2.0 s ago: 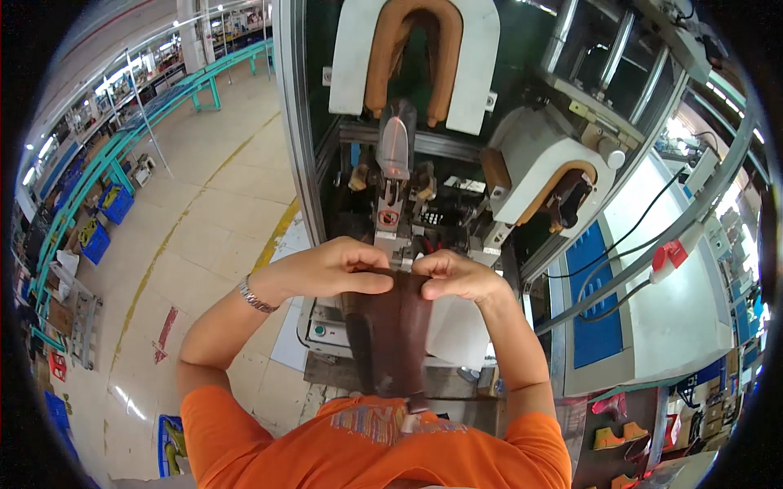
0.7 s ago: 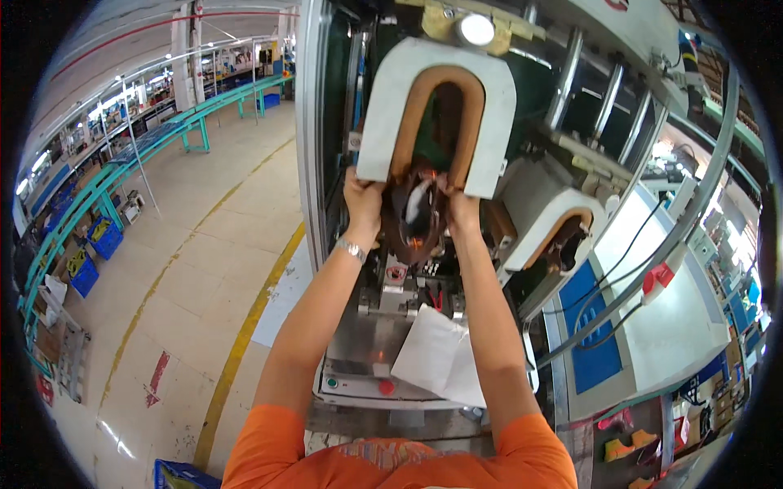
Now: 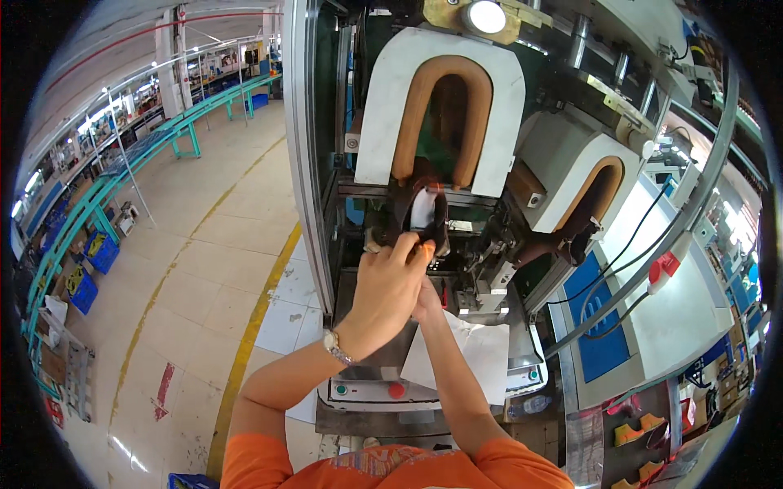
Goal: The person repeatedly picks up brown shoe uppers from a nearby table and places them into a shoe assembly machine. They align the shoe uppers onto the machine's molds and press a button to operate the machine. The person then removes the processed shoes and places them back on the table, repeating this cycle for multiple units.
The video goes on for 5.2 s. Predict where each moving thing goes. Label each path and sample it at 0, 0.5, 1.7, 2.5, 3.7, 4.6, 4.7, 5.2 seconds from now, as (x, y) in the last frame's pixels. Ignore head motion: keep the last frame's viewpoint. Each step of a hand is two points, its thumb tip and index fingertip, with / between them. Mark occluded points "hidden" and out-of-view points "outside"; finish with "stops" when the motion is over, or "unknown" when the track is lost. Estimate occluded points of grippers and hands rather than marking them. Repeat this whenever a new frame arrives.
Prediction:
brown leather boot upper: (416, 214) (419, 212) (416, 209) (416, 212) (413, 196) (419, 200) stops
left hand: (421, 272)/(429, 244) (420, 282)/(435, 250) (416, 285)/(431, 257) (415, 292)/(433, 257) (421, 212)/(435, 234) (420, 219)/(438, 235) (421, 221)/(440, 238) (426, 220)/(450, 238)

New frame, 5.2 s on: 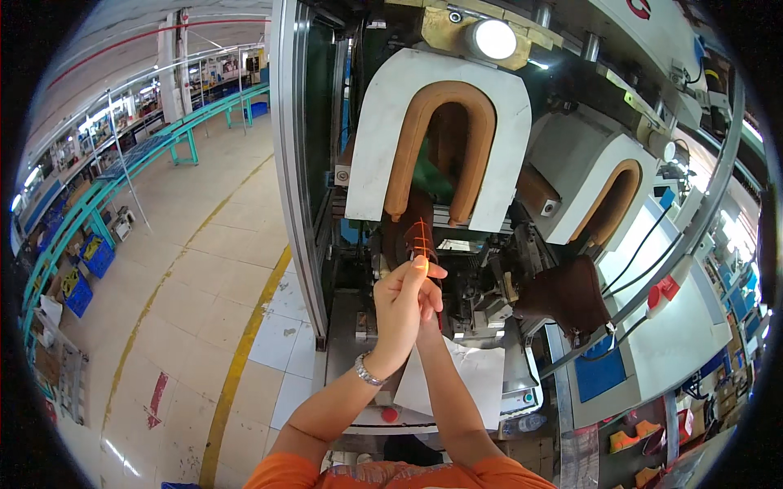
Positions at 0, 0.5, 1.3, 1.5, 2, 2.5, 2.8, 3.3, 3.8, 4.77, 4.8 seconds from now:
brown leather boot upper: (411, 232) (410, 258) stops
brown leather boot upper: (566, 297) (566, 297) (572, 302) (605, 343) (612, 434) (612, 442) (622, 448) (596, 477) (607, 488) (653, 407) (653, 407)
left hand: (418, 259)/(442, 275) (325, 412)/(304, 395) (348, 400)/(342, 381) (402, 408)/(403, 394) (575, 445)/(584, 447) (580, 440)/(587, 439) (581, 434)/(582, 435) (623, 439)/(618, 450) (603, 423)/(602, 419) (644, 393)/(657, 379) (644, 393)/(656, 379)
right hand: (415, 290)/(404, 284) (536, 374)/(530, 386) (616, 322)/(618, 314) (660, 363)/(666, 353) (644, 428)/(642, 424) (642, 433)/(640, 424) (643, 446)/(643, 436) outside/(613, 483) outside (630, 448)/(633, 448) (631, 448)/(636, 448)

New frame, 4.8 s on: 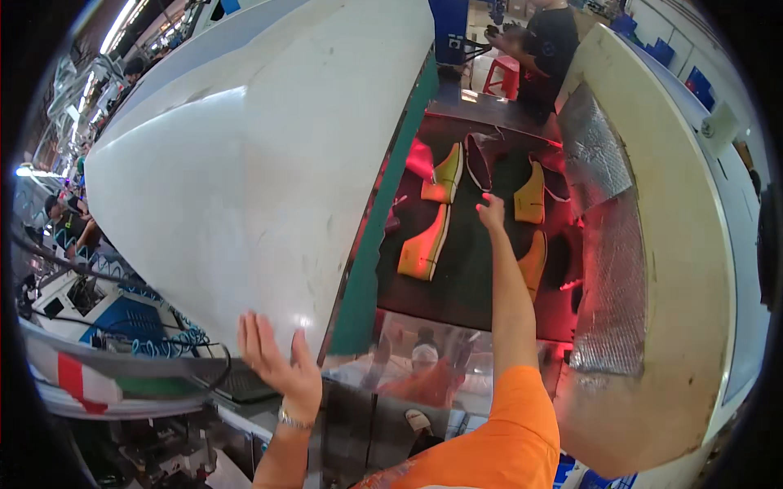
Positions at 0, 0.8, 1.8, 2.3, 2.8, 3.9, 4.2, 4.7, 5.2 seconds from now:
brown leather boot upper: (482, 160) (489, 250) outside outside outside outside stops
left hand: (293, 332)/(260, 317) (298, 329)/(263, 313) outside outside unknown
right hand: (477, 206)/(483, 196) (518, 213)/(503, 207) outside/(199, 488) outside (116, 479)/(114, 476) (174, 459)/(170, 457) (175, 457)/(171, 454) (174, 453)/(170, 449) (172, 449)/(168, 445)

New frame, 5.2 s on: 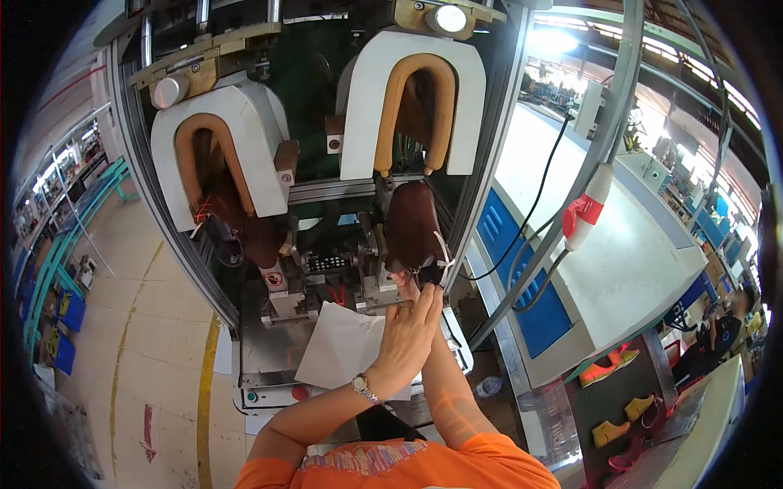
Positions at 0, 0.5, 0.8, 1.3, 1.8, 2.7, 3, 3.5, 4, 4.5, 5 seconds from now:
brown leather boot upper: (241, 229) (241, 229) (241, 229) (233, 222) (183, 259) (544, 403) (589, 384) (491, 360) (458, 352) (463, 349) (470, 349)
left hand: (421, 322)/(434, 290) (368, 359)/(385, 344) (268, 319)/(271, 308) (235, 240)/(221, 239) (146, 259)/(141, 256) (415, 372)/(420, 361) (506, 406)/(512, 391) (495, 323)/(496, 326) (466, 315)/(467, 318) (473, 314)/(472, 319) (467, 321)/(466, 323)
right hand: (409, 269)/(402, 263) (450, 328)/(463, 318) (460, 357)/(478, 340) (468, 353)/(476, 341) (464, 344)/(473, 334) (564, 408)/(572, 390) (611, 396)/(624, 375) (509, 407)/(519, 376) (464, 409)/(481, 373) (468, 402)/(486, 374) (480, 369)/(485, 354)

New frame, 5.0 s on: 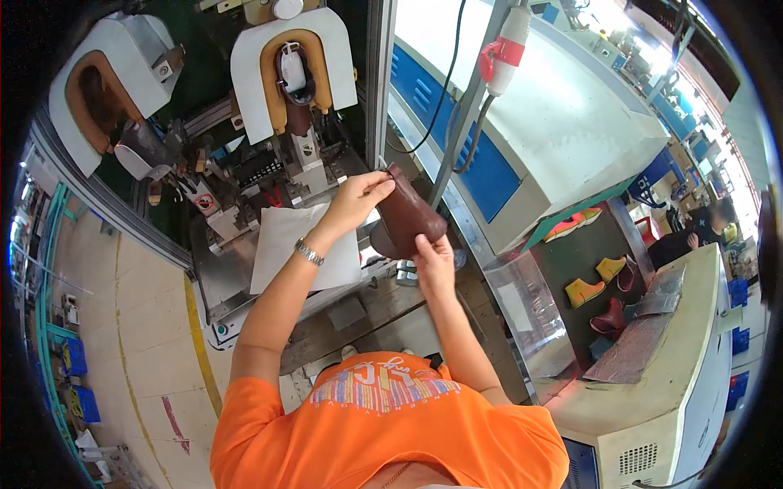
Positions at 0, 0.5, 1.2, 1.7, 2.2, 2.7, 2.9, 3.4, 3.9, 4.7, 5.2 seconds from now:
brown leather boot upper: (406, 218) (450, 275) (438, 283) (423, 268) (396, 261) (431, 256) (445, 257) (505, 322) (569, 249) stops
left hand: (388, 183)/(390, 188) (394, 252)/(411, 259) (427, 243)/(428, 243) (397, 227)/(401, 217) (394, 216)/(405, 207) (424, 262)/(427, 241) (449, 286)/(442, 241) (464, 337)/(499, 315) (420, 316)/(429, 279) (387, 297)/(390, 284) (298, 295)/(285, 275)
right hand: (420, 237)/(422, 220) (453, 212)/(445, 228) (447, 236)/(430, 232) (441, 208)/(425, 217) (452, 230)/(429, 228) (477, 249)/(479, 239) (510, 284)/(500, 273) (527, 337)/(542, 324) (621, 246)/(629, 239) (428, 226)/(426, 224) (321, 74)/(316, 48)

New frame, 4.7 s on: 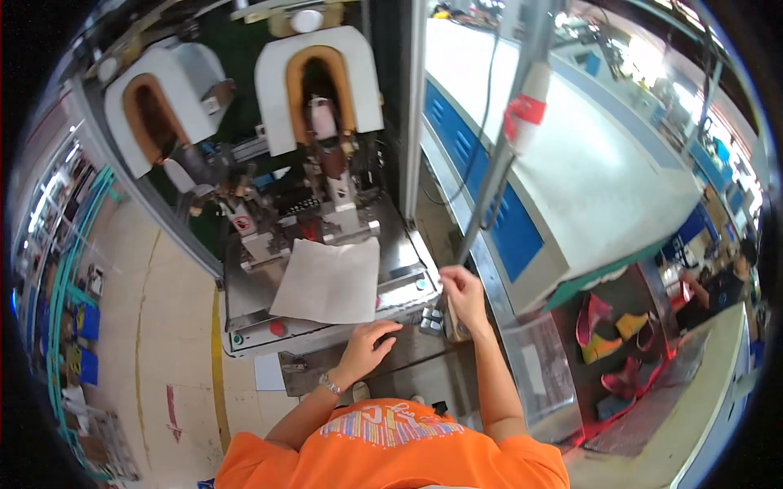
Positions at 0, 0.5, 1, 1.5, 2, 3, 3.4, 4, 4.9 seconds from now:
brown leather boot upper: (327, 134) (338, 141) (329, 165) (475, 312) (531, 386) (615, 290) stops
brown leather boot upper: (623, 379) (623, 379) (623, 379) (623, 379) (623, 379) (623, 379) (610, 357) (420, 284) (185, 191)
left hand: (393, 340)/(398, 328) (310, 322)/(301, 302) (367, 248)/(312, 211) (473, 318)/(479, 306) (464, 371)/(462, 375) (353, 369)/(355, 374) (430, 366)/(429, 364) (424, 310)/(417, 286) (169, 177)/(169, 170)
right hand: (444, 279)/(443, 277) (345, 128)/(340, 104) (334, 189)/(320, 178) (495, 383)/(527, 359) (544, 382)/(544, 381) (603, 363)/(606, 366) (628, 362)/(624, 357) (500, 310)/(488, 290) (211, 157)/(210, 152)

